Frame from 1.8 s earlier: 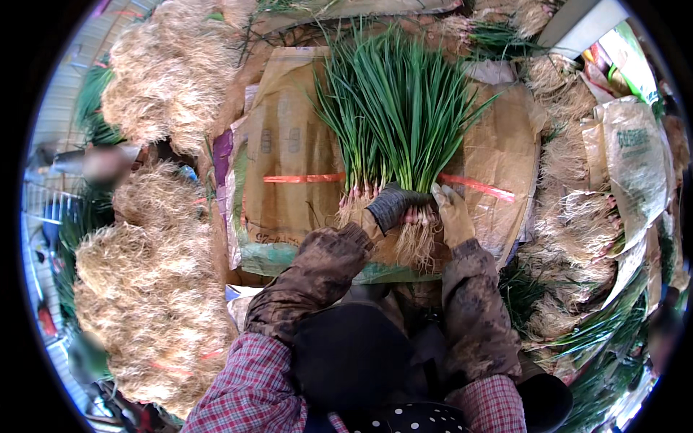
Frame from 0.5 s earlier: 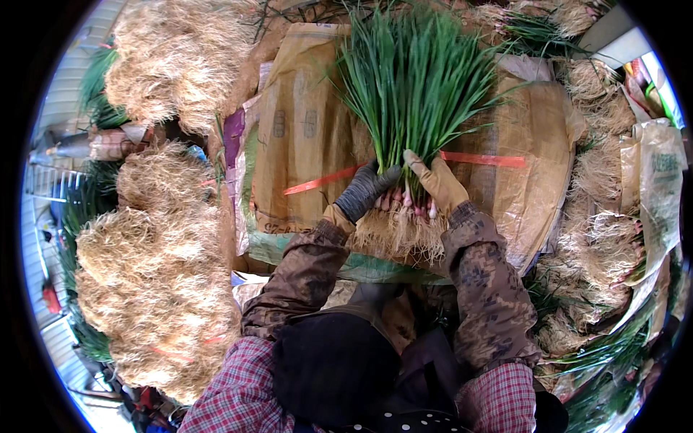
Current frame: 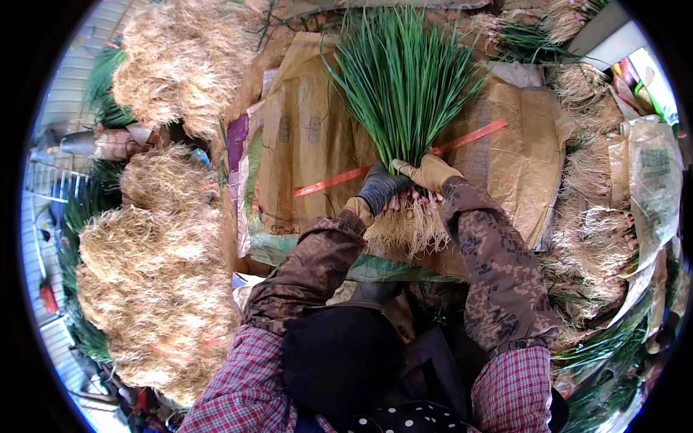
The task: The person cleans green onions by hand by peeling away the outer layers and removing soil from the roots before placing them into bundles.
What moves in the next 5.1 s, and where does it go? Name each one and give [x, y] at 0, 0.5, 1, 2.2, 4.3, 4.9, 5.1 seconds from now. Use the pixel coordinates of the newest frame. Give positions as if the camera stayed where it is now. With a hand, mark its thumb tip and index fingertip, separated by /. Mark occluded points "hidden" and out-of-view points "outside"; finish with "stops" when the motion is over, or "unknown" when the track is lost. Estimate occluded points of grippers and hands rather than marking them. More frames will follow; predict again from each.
large bundle of green onions: [405, 135] [409, 137] [414, 126] [490, 241] stops
small bunch of green onions: hidden hidden hidden hidden [561, 410] [540, 402] [533, 403]
left hand: [411, 179]/[406, 183] [409, 188]/[395, 172] [412, 176]/[393, 150] [561, 412]/[572, 399] [546, 411]/[538, 411] [517, 411]/[515, 410] [509, 413]/[507, 409]
right hand: [395, 165]/[425, 173] [422, 248]/[425, 249] [402, 244]/[411, 238] [471, 416]/[479, 412] [468, 381]/[466, 377] [508, 421]/[504, 425] [518, 417]/[515, 413]

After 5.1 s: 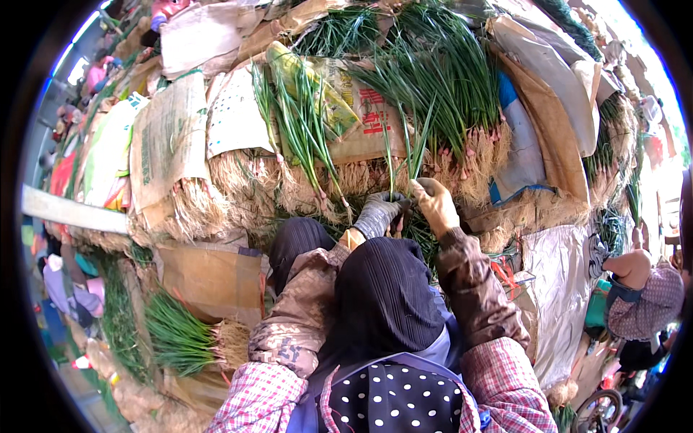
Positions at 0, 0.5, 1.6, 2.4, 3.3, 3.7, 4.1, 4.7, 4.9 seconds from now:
small bunch of green onions: [391, 173] [383, 168] [401, 159] [390, 159] [391, 164] [382, 162] [404, 166] [416, 175] [407, 175]
left hand: [408, 203]/[407, 207] [403, 202]/[396, 201] [411, 205]/[407, 211] [404, 203]/[399, 201] [405, 208]/[401, 210] [394, 200]/[392, 201] [406, 209]/[402, 209] [418, 220]/[417, 225] [411, 219]/[409, 219]
right hand: [414, 185]/[419, 184] [409, 178]/[403, 177] [414, 193]/[410, 197] [430, 203]/[441, 202] [416, 187]/[410, 188] [404, 185]/[398, 185] [414, 171]/[404, 171] [427, 187]/[414, 179] [411, 201]/[405, 198]

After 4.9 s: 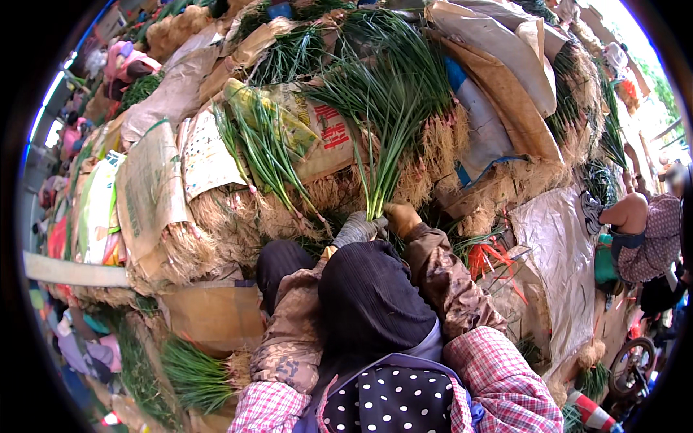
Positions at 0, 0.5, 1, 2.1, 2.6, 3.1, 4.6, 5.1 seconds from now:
small bunch of green onions: [378, 179] [347, 175] [360, 178] [357, 171] [340, 171] [350, 173] [358, 171] [358, 169]
left hand: [389, 220]/[388, 220] [383, 211]/[378, 209] [387, 216]/[378, 226] [386, 211]/[379, 219] [371, 202]/[368, 205] [377, 208]/[372, 211] [385, 215]/[379, 228] [380, 208]/[374, 221]
right hand: [387, 202]/[382, 201] [419, 142]/[424, 141] [385, 203]/[390, 202] [382, 198]/[383, 197] [390, 223]/[401, 226] [375, 238]/[376, 232] [381, 195]/[386, 193] [382, 199]/[382, 203]

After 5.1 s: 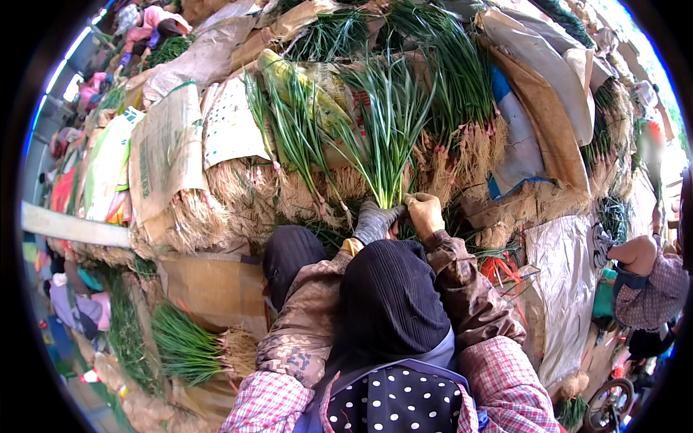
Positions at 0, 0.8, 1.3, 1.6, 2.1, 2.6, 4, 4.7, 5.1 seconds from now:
small bunch of green onions: [387, 162] [353, 160] [357, 161] [317, 151] [327, 159] [340, 156] [346, 160] [355, 167] [357, 164]
left hand: [404, 205]/[396, 218] [388, 197]/[379, 201] [387, 198]/[378, 208] [360, 176]/[365, 174] [377, 192]/[374, 198] [376, 195]/[374, 208] [386, 205]/[379, 211] [390, 208]/[385, 211] [391, 212]/[383, 216]
right hand: [406, 196]/[405, 200] [396, 198]/[402, 193] [393, 190]/[390, 193] [398, 232]/[397, 221] [394, 196]/[395, 194] [379, 188]/[379, 189] [383, 186]/[391, 187] [384, 196]/[377, 195] [389, 185]/[384, 186]

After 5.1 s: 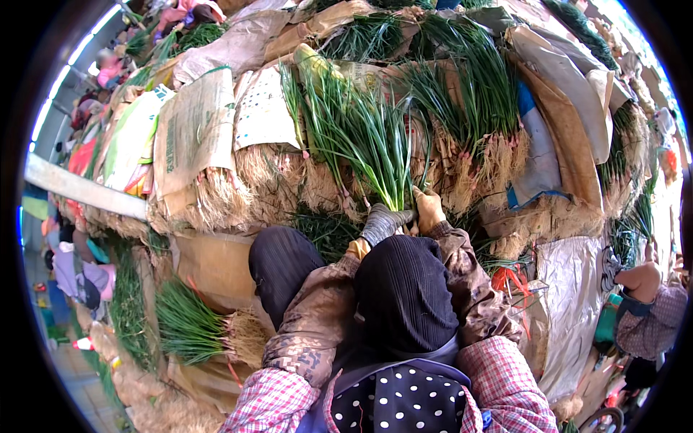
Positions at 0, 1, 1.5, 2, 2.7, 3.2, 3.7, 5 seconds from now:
small bunch of green onions: [384, 162] [361, 155] [358, 154] [344, 153] [352, 158] [362, 160] [363, 161] [353, 160]
left hand: [412, 211]/[404, 215] [407, 195]/[407, 187] [396, 199]/[397, 194] [383, 195]/[386, 189] [390, 198]/[385, 191] [401, 199]/[400, 201] [400, 206]/[392, 223] [398, 198]/[395, 200]
right hand: [413, 185]/[408, 187] [457, 284]/[461, 278] [441, 154]/[464, 131] [448, 141]/[439, 142] [448, 169]/[447, 158] [415, 220]/[421, 213] [398, 185]/[402, 184] [426, 152]/[428, 146]

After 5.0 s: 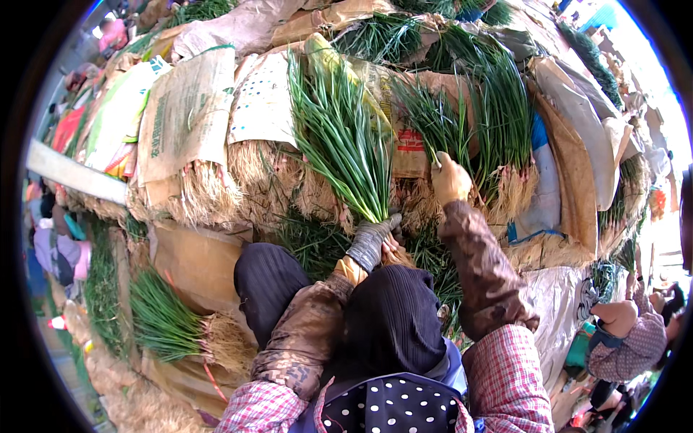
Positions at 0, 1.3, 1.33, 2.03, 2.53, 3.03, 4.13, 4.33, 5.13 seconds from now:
small bunch of green onions: [357, 171] [353, 172] [358, 170] [368, 177] [369, 176] [362, 172] [370, 176] [368, 173] [372, 178]
left hand: [400, 219]/[396, 219] [397, 220]/[392, 214] [396, 221]/[391, 216] [401, 224]/[395, 233] [401, 226]/[396, 230] [402, 224]/[396, 219] [398, 226]/[392, 225] [402, 227]/[399, 224] [403, 228]/[398, 224]
right hand: [432, 172]/[435, 166] [414, 228]/[418, 221] [422, 212]/[428, 204] [409, 225]/[408, 219] [408, 220]/[412, 216] [432, 209]/[441, 205] [406, 235]/[411, 222] [441, 191]/[444, 179] [412, 205]/[409, 208]

